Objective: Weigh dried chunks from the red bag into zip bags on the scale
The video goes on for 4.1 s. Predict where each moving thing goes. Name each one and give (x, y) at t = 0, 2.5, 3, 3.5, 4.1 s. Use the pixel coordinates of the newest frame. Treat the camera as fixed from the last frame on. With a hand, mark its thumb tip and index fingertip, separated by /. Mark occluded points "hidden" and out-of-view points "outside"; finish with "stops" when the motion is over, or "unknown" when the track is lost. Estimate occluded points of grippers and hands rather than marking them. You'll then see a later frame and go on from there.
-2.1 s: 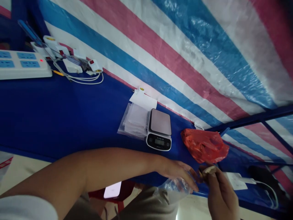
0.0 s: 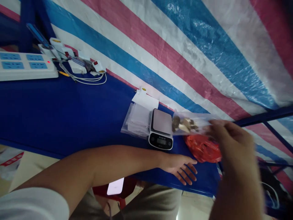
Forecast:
clear zip bag of dried chunks: (191, 124) (170, 124) stops
left hand: (198, 166)/(195, 174) (186, 176)/(183, 174) (121, 153)/(105, 159) (131, 90)/(125, 86) (128, 95)/(126, 93)

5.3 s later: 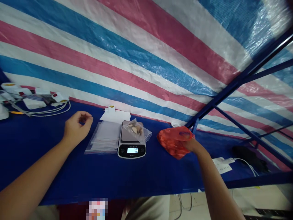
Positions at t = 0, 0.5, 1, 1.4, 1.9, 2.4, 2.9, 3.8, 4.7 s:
pale dried chunk: hidden hidden hidden (190, 141) (193, 148) (155, 139) (147, 138) hidden hidden
right hand: (181, 139)/(177, 135) (183, 147)/(179, 145) unknown

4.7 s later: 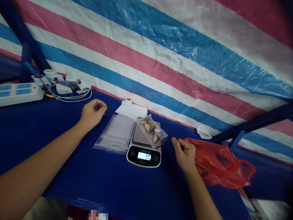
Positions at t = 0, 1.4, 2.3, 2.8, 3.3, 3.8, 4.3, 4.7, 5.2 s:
clear zip bag of dried chunks: (152, 131) (152, 118) (152, 129) (152, 129) (153, 131) (157, 130) (148, 128) stops
left hand: (107, 107)/(105, 106) (104, 108)/(104, 107) (104, 105)/(97, 108) (99, 102)/(87, 114) (145, 150)/(160, 145) (154, 133)/(156, 135) (148, 114)/(147, 110) (106, 105)/(103, 104) (103, 109)/(102, 106)
right hand: (173, 139)/(180, 153) (162, 99)/(159, 102) (175, 131)/(172, 130) (173, 131)/(182, 139) (171, 132)/(178, 139) (170, 130)/(177, 138) (169, 129)/(175, 138) (170, 127)/(173, 136) (167, 128)/(168, 135)

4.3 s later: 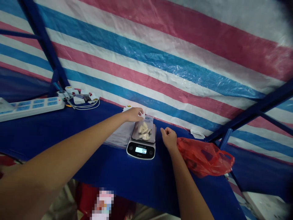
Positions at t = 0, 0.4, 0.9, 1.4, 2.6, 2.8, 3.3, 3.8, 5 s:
clear zip bag of dried chunks: (145, 128) (145, 129) (145, 129) (145, 129) (145, 129) (145, 129) (145, 129) (145, 129) (149, 135)
red plastic bag: (205, 158) (205, 158) (205, 158) (205, 158) (193, 154) stops
dark-edged dried chunk: hidden hidden hidden hidden hidden hidden (208, 152) (225, 133) hidden
left hand: (143, 116)/(143, 113) (111, 111)/(108, 110) (109, 114)/(108, 112) (108, 114)/(108, 112) (109, 115)/(109, 113) (109, 115)/(109, 113) (109, 115)/(109, 113) (132, 112)/(135, 108) (151, 123)/(150, 126)
right hand: (162, 128)/(167, 135) (163, 127)/(165, 134) (161, 128)/(162, 134) (206, 137)/(202, 142) (190, 149)/(189, 149) (195, 153)/(194, 149) (205, 153)/(204, 148) (231, 137)/(239, 133) (158, 120)/(153, 118)

